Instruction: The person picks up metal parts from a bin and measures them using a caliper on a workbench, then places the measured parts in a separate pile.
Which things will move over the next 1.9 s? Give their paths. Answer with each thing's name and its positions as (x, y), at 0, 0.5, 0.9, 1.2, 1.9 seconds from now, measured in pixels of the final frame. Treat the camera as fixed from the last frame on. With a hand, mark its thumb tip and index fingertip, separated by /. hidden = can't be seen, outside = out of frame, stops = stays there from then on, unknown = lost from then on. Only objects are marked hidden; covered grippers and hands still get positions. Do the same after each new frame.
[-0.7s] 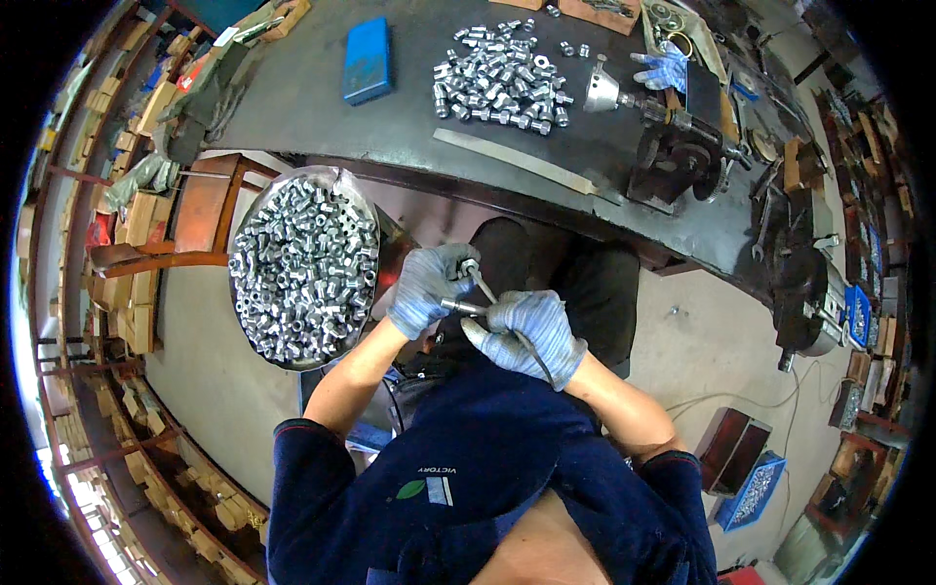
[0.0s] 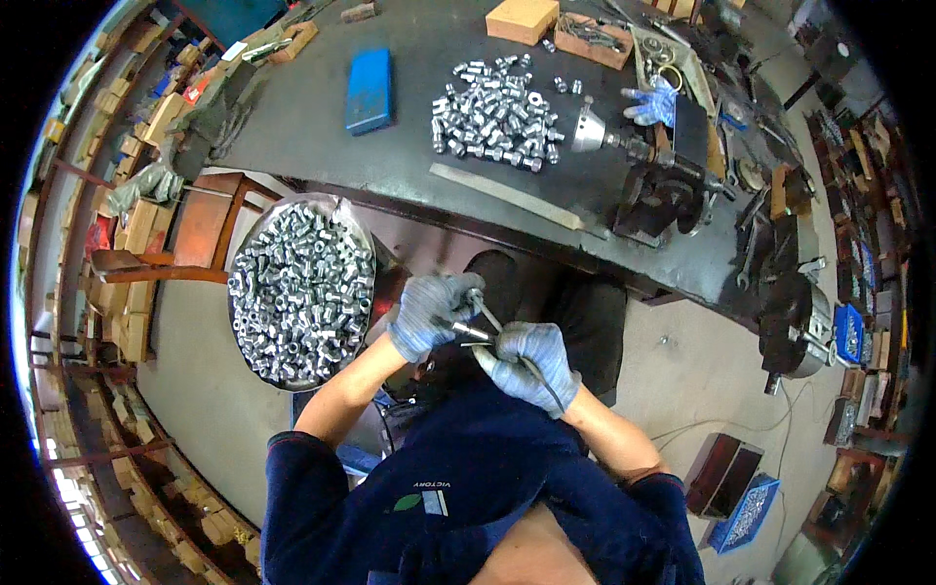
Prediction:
small shiny metal fitting: (474, 297) (475, 112) hidden hidden hidden
small shiny metal fitting: hidden hidden hidden (344, 234) (424, 289)
bunch of metal hand tools (thin file, gauge and air gun): (500, 341) (538, 344) (534, 343) (527, 340) (516, 341)
left hand: (474, 300)/(475, 285) (477, 126)/(472, 108) (378, 196)/(380, 178) (353, 237)/(341, 235) (404, 288)/(425, 269)
right hand: (478, 357)/(509, 365) (531, 349)/(556, 364) (537, 351)/(558, 367) (525, 351)/(547, 363) (502, 362)/(538, 369)

